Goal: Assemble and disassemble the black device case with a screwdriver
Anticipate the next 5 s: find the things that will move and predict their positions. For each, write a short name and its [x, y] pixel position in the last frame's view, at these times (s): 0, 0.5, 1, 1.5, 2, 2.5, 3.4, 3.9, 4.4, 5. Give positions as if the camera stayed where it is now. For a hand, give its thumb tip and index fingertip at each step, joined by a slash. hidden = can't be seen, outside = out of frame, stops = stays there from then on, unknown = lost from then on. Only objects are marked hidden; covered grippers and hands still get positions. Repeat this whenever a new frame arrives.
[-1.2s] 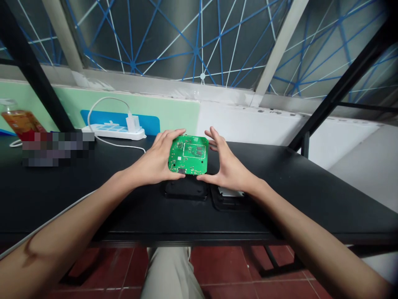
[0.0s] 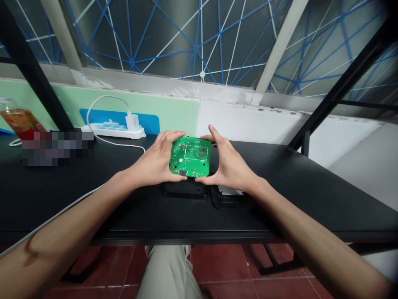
green circuit board: [190, 157] [191, 157] [191, 156] [192, 157] [189, 152] [192, 155] [195, 150] [193, 151] [190, 152] [191, 161]
left hand: [186, 179]/[188, 134] [186, 178]/[189, 138] [185, 174]/[189, 137] [189, 174]/[200, 139] [194, 175]/[189, 124] [198, 183]/[188, 121] [188, 170]/[191, 124] [189, 170]/[187, 125] [184, 173]/[181, 122] [183, 174]/[178, 124]
right hand: [198, 182]/[210, 123] [198, 183]/[210, 124] [197, 179]/[210, 123] [195, 175]/[205, 124] [191, 187]/[215, 119] [192, 193]/[205, 125] [199, 170]/[211, 121] [201, 171]/[209, 122] [211, 162]/[207, 127] [209, 173]/[209, 129]

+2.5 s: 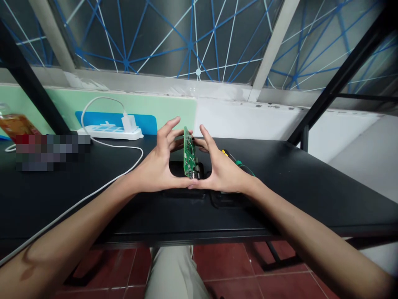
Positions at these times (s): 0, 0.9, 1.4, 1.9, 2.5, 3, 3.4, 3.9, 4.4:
green circuit board: [189, 154] [193, 149] [190, 150] [188, 151] [189, 161] [186, 167] [186, 168] stops
left hand: [197, 182]/[183, 119] [187, 170]/[187, 122] [187, 169]/[183, 124] [182, 173]/[177, 121] [181, 174]/[175, 123] [175, 203]/[178, 143] [175, 199]/[178, 144] [176, 196]/[175, 146] [177, 195]/[175, 153]
right hand: [191, 192]/[202, 123] [198, 169]/[208, 119] [200, 170]/[205, 120] [210, 161]/[204, 125] [208, 171]/[206, 127] [205, 178]/[200, 133] [204, 178]/[200, 133] [204, 178]/[199, 134] [204, 178]/[199, 136]

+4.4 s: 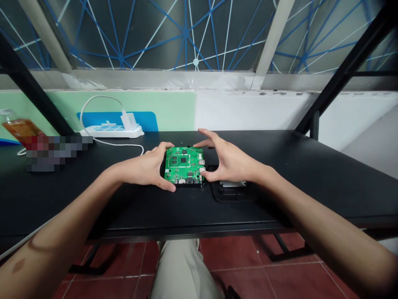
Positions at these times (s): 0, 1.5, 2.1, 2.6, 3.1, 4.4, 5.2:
green circuit board: [185, 165] [184, 170] [185, 171] [185, 172] [188, 181] stops
black case cover with label and metal plate: [232, 187] [232, 187] [232, 187] [232, 187] [232, 187] [202, 145] [188, 146]
left hand: [178, 190]/[175, 149] [177, 191]/[177, 153] [175, 191]/[178, 156] [175, 192]/[178, 162] [192, 187]/[189, 148] [189, 175]/[187, 125] [186, 175]/[183, 125]
right hand: [205, 173]/[198, 129] [201, 173]/[193, 142] [200, 171]/[193, 146] [201, 164]/[195, 143] [217, 139]/[214, 130] [207, 154]/[205, 127] unknown

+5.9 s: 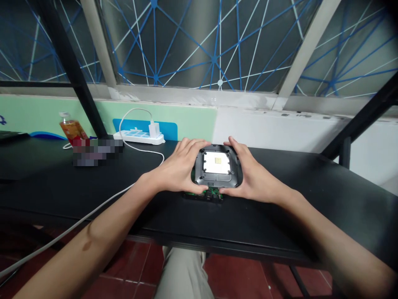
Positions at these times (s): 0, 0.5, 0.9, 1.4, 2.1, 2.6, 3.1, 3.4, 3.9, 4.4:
black case cover with label and metal plate: [217, 165] [218, 165] [216, 166] [216, 163] [215, 161] [218, 162] [217, 160] [217, 163] [216, 164] [209, 176]
left hand: [207, 190]/[212, 146] [209, 187]/[214, 146] [212, 190]/[218, 147] [210, 185]/[216, 145] [219, 191]/[213, 132] [218, 191]/[211, 131] [212, 186]/[209, 131] [211, 189]/[211, 136] [210, 191]/[214, 138] [205, 200]/[207, 150]
right hand: [222, 194]/[230, 137] [220, 190]/[230, 136] [217, 191]/[227, 136] [221, 188]/[234, 133] [216, 203]/[233, 133] [218, 195]/[232, 133] [220, 187]/[239, 129] [221, 188]/[235, 131] [222, 188]/[233, 132] [217, 201]/[220, 146]

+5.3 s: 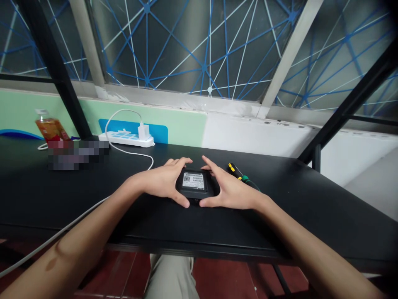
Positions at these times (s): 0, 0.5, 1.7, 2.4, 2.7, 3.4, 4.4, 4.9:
black case cover with label and metal plate: [195, 184] [194, 184] [193, 184] [193, 185] [193, 185] [192, 185] [189, 195] [189, 195]
left hand: [189, 207]/[195, 161] [187, 211]/[192, 163] [192, 202]/[193, 163] [190, 201]/[192, 165] [191, 201]/[193, 166] [192, 203]/[193, 169] [193, 203]/[196, 171] [190, 209]/[197, 175]

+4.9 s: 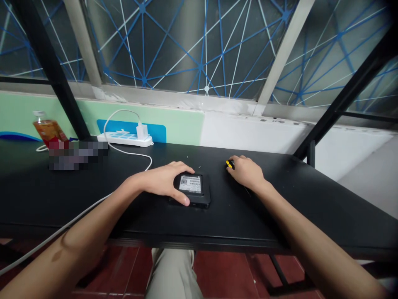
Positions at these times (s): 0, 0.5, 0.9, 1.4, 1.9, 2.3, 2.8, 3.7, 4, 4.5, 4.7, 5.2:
black and yellow screwdriver: [230, 164] [234, 145] [214, 154] [207, 159] [212, 153] [219, 156] [222, 159] [223, 152] [222, 153] [225, 151] [224, 155] [216, 167]
tiny screw: [198, 169] hidden hidden hidden hidden [195, 173] [201, 179] hidden hidden hidden hidden hidden
tiny screw: [200, 166] [200, 166] [200, 166] [200, 166] [200, 166] [200, 166] [200, 166] [200, 166] [200, 166] [201, 166] [203, 175] [201, 197]
left hand: [189, 204]/[195, 173] [191, 166]/[189, 161] [184, 150]/[183, 155] [186, 151]/[185, 157] [186, 152]/[184, 158] [190, 159]/[189, 163] [196, 179]/[197, 176] [201, 187]/[204, 182] [198, 182]/[197, 179] [194, 176]/[195, 174] stops
right hand: [229, 167]/[229, 162] [232, 147]/[236, 134] [217, 157]/[225, 152] [212, 163]/[219, 159] [216, 155]/[226, 150] [227, 148]/[231, 142] [230, 151]/[231, 142] [230, 148]/[235, 137] [227, 149]/[233, 139] [231, 146]/[238, 136] [234, 146]/[236, 137] [222, 154]/[221, 145]

